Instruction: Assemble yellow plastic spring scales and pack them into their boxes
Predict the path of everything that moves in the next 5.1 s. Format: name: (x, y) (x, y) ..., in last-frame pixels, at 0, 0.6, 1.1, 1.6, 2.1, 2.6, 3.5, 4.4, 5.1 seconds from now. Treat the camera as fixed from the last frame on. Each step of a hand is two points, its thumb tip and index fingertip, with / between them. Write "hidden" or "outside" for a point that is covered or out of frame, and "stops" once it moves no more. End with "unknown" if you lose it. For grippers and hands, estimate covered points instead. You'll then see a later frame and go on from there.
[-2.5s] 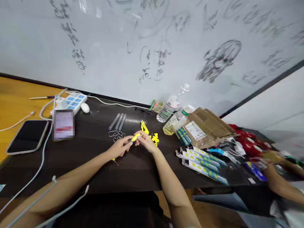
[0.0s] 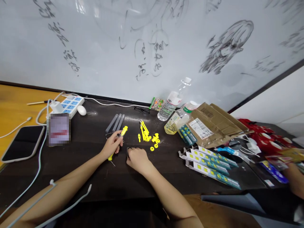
yellow plastic spring scale: (118, 142) (120, 147) (120, 147) (119, 147) (118, 154) (117, 155) (116, 154) (115, 154) (118, 156)
small metal wire ring: (128, 152) (128, 143) (129, 139) (128, 139) (130, 140) (129, 143) (131, 137) stops
left hand: (123, 137)/(123, 132) (125, 140)/(126, 135) (125, 138)/(126, 135) (126, 140)/(127, 136) (127, 146)/(125, 144) (128, 148)/(125, 147) (126, 140)/(124, 145) (125, 139)/(126, 147) (128, 143)/(128, 147)
right hand: (129, 157)/(129, 154) (130, 146)/(131, 145) (133, 139)/(136, 140) (129, 140)/(129, 142) (131, 140)/(131, 142) (130, 141)/(130, 143) (126, 141)/(130, 142) (128, 141)/(132, 142) (131, 138)/(131, 137)

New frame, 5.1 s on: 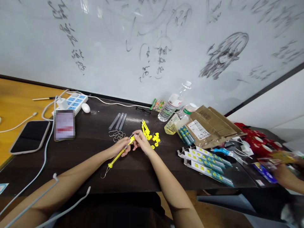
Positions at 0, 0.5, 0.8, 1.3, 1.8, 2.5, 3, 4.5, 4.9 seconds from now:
yellow plastic spring scale: (122, 152) (123, 150) (123, 147) (123, 148) (124, 148) (133, 144) (141, 140) (145, 136) (144, 135)
left hand: (132, 140)/(131, 144) (133, 144)/(132, 143) (132, 143)/(129, 142) (133, 144)/(130, 143) (134, 144)/(130, 143) (134, 142)/(134, 141) (136, 150)/(137, 147) (136, 149)/(134, 152) (134, 145)/(133, 151)
right hand: (134, 135)/(134, 135) (135, 137)/(136, 137) (136, 137)/(133, 135) (136, 137)/(133, 136) (131, 138)/(134, 139) (142, 131)/(139, 135) (149, 127)/(146, 132) (147, 128)/(147, 133) (144, 129)/(145, 134)

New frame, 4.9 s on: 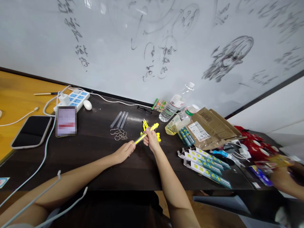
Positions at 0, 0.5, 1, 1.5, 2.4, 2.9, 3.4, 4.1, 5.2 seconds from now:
yellow plastic spring scale: (145, 134) (146, 135) (146, 136) (147, 133) (151, 133) (153, 131) (155, 135) (151, 136) (149, 135)
left hand: (136, 143)/(134, 150) (136, 142)/(137, 151) (137, 143)/(137, 152) (138, 142)/(139, 151) (140, 150)/(137, 153) (135, 139)/(134, 147) (139, 155)/(138, 161) (139, 156)/(136, 163) (138, 157)/(138, 165)
right hand: (146, 128)/(147, 133) (146, 129)/(148, 133) (146, 129)/(148, 133) (150, 127)/(147, 132) (155, 125)/(152, 131) (158, 125)/(154, 130) (160, 125)/(157, 130) (156, 125)/(153, 130) (154, 126)/(150, 132)

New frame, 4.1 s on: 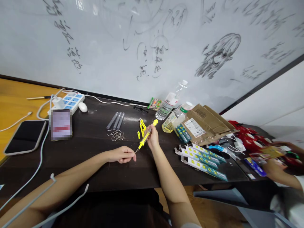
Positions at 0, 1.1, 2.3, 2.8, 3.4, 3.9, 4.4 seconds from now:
yellow plastic spring scale: (148, 134) (145, 134) (130, 136) (129, 143) (132, 143) (123, 141) (124, 141)
long teal and white box: (205, 168) (205, 168) (205, 168) (205, 168) (197, 176) (144, 154) (148, 152)
left hand: (136, 155)/(134, 162) (135, 157)/(135, 164) (130, 142)/(128, 131) (130, 141)/(131, 137) (134, 147)/(134, 143) (127, 142)/(129, 137) (126, 142)/(127, 136)
right hand: (151, 124)/(149, 129) (149, 125)/(147, 131) (134, 133)/(128, 131) (175, 157)/(171, 151) (184, 167)/(184, 163) (133, 148)/(130, 138) (133, 143)/(134, 134)

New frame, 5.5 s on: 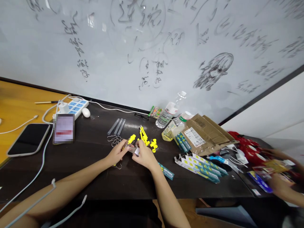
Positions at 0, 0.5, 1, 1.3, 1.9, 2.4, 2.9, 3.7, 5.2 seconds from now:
yellow plastic spring scale: (124, 148) (124, 151) (126, 152) (126, 152) (129, 151) (132, 150) (131, 151) hidden hidden
long teal and white box: (154, 164) (156, 162) (155, 158) (152, 158) (152, 158) (154, 157) (153, 158) (154, 157) (150, 158)
left hand: (129, 147)/(131, 144) (128, 153)/(131, 149) (128, 155)/(132, 151) (129, 156)/(128, 152) (128, 153)/(132, 147) (124, 142)/(126, 141) (132, 153)/(133, 146) (131, 148)/(129, 149) (132, 160)/(136, 144)

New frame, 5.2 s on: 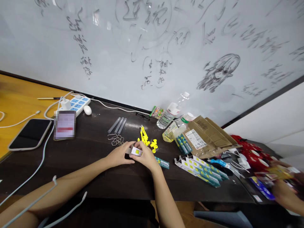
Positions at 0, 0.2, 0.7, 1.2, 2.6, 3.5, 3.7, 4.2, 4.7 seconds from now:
long teal and white box: (150, 158) (149, 158) (145, 156) (146, 154) (128, 153) (129, 153) (130, 153) (133, 156) (128, 155)
left hand: (132, 160)/(136, 144) (131, 155)/(132, 147) (126, 151)/(130, 145) (126, 145)/(129, 144) (116, 130)/(112, 122) (119, 130)/(124, 129) (119, 130)/(125, 128) (123, 135)/(127, 131) (119, 132)/(121, 130)
right hand: (132, 156)/(135, 148) (133, 155)/(136, 147) (153, 164)/(154, 158) (155, 162)/(156, 159) (135, 168)/(136, 160) (135, 167)/(136, 160) (136, 168)/(137, 161) (137, 168)/(138, 163) (137, 175)/(135, 160)

